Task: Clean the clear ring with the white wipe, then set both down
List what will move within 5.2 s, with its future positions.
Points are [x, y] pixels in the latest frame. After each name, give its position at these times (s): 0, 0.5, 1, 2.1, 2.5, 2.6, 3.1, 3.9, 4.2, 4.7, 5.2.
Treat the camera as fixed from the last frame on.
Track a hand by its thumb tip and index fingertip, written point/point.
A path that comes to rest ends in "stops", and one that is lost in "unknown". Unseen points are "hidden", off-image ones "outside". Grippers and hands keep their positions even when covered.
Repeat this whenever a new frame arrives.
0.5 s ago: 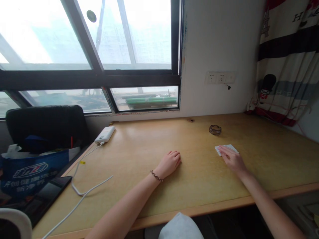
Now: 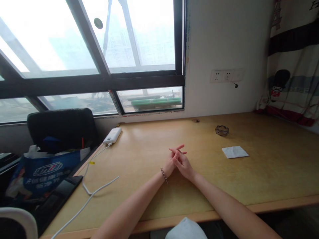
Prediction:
right hand: [173, 158]/[170, 149] [176, 153]/[172, 152] stops

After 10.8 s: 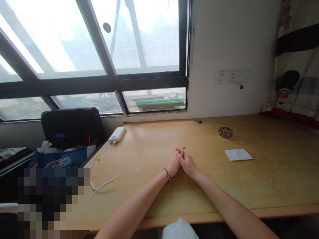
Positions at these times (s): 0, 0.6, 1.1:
white wipe: [238, 155] [232, 151] hidden
left hand: [184, 153]/[186, 149] [188, 162]/[180, 169] [221, 135]/[219, 145]
right hand: [178, 154]/[177, 148] [222, 153]/[222, 150] [199, 164]/[195, 154]

